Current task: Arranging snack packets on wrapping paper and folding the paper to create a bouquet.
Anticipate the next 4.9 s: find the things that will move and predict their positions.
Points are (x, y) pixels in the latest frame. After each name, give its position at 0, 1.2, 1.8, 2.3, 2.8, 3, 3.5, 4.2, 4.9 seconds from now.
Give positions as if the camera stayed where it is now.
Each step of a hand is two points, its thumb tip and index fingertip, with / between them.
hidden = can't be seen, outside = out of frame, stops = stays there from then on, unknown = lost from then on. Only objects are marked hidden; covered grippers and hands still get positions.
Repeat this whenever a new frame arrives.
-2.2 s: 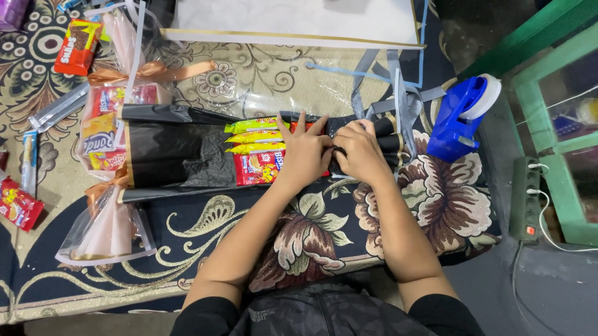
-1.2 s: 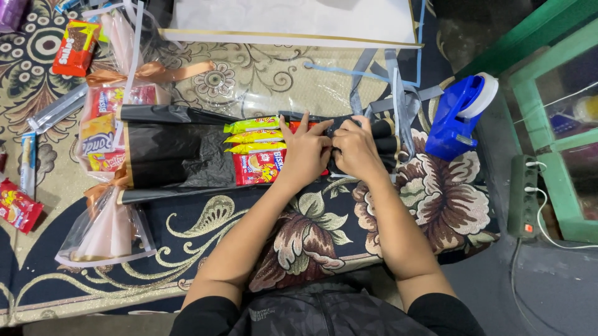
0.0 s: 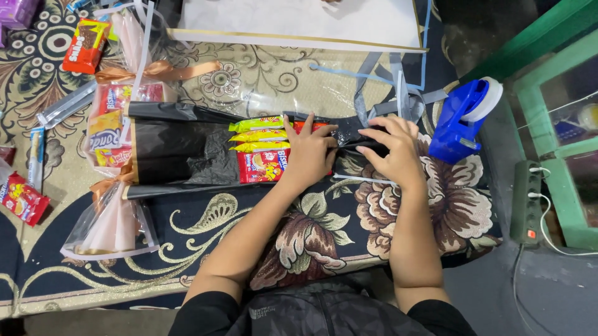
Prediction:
black paper snack bouquet: (283, 150) (284, 151) (285, 151) (284, 152) (287, 154) (294, 155) (304, 142) (295, 151) (289, 144)
left hand: (332, 153)/(334, 149) (330, 153)/(334, 134) (338, 143)/(349, 116) (302, 217)/(295, 194) (277, 203)/(264, 187) (280, 203)/(268, 186) (272, 113)/(267, 112) (320, 118)/(315, 117) (337, 137)/(333, 116)
right hand: (359, 148)/(360, 133) (341, 154)/(340, 150) (342, 157)/(344, 144) (295, 122)/(298, 122) (263, 120)/(293, 133) (272, 119)/(295, 135) (336, 123)/(323, 131) (293, 192)/(279, 190) (360, 123)/(365, 109)

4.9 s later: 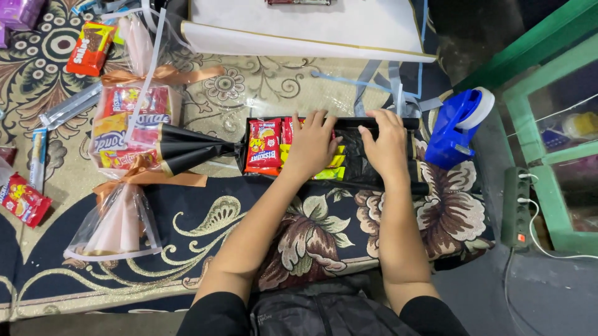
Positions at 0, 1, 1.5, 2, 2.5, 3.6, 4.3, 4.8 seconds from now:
left hand: (339, 141)/(335, 120) (346, 147)/(332, 121) (332, 138)/(334, 122) (326, 132)/(332, 103) (341, 162)/(341, 156) (339, 153)/(343, 142) (340, 150)/(338, 143) (339, 153)/(338, 147)
right hand: (361, 128)/(366, 115) (350, 144)/(345, 137) (346, 154)/(341, 146) (347, 153)/(341, 147) (348, 151)/(342, 148) (348, 151)/(343, 146) (336, 187)/(339, 175) (339, 179)/(336, 176)

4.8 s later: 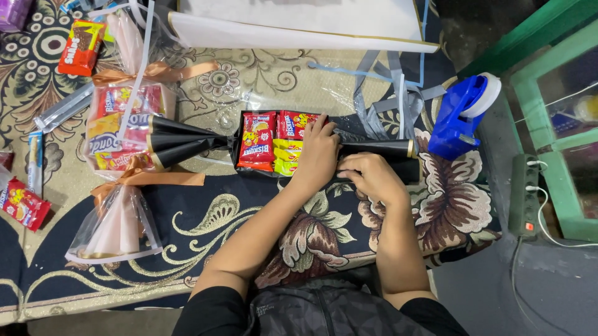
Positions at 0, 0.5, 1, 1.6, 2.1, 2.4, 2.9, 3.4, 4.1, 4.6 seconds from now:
left hand: (340, 146)/(338, 140) (339, 144)/(337, 139) (338, 145)/(337, 141) (339, 145)/(338, 143) (339, 143)/(340, 142) (339, 145)/(340, 142) (338, 147)/(338, 141) (337, 143)/(332, 129) (330, 143)/(339, 129) (335, 148)/(335, 132)
right hand: (340, 173)/(336, 170) (341, 177)/(342, 173) (343, 171)/(341, 167) (345, 156)/(343, 153) (347, 139)/(345, 144) (349, 141)/(343, 126) (346, 144)/(341, 136) (341, 146)/(342, 145) (338, 145)/(340, 142) (338, 137)/(341, 136)

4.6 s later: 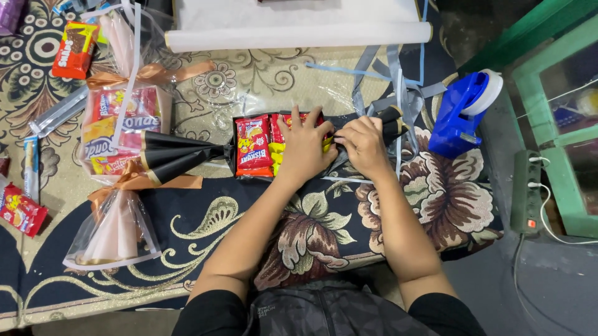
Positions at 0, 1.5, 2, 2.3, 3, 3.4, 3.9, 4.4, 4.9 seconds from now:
left hand: (331, 149)/(332, 133) (319, 147)/(328, 141) (326, 180)/(330, 158) (328, 180)/(330, 163) (324, 179)/(327, 172) (330, 179)/(331, 174) (329, 172)/(328, 173) (337, 173)/(342, 161) (320, 138)/(326, 120)

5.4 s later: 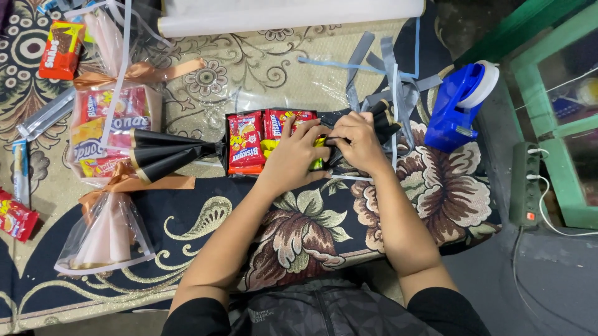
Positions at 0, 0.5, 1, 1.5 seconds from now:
left hand: (327, 176)/(324, 161) (328, 173)/(327, 155) (333, 165)/(331, 148) (335, 161)/(324, 146)

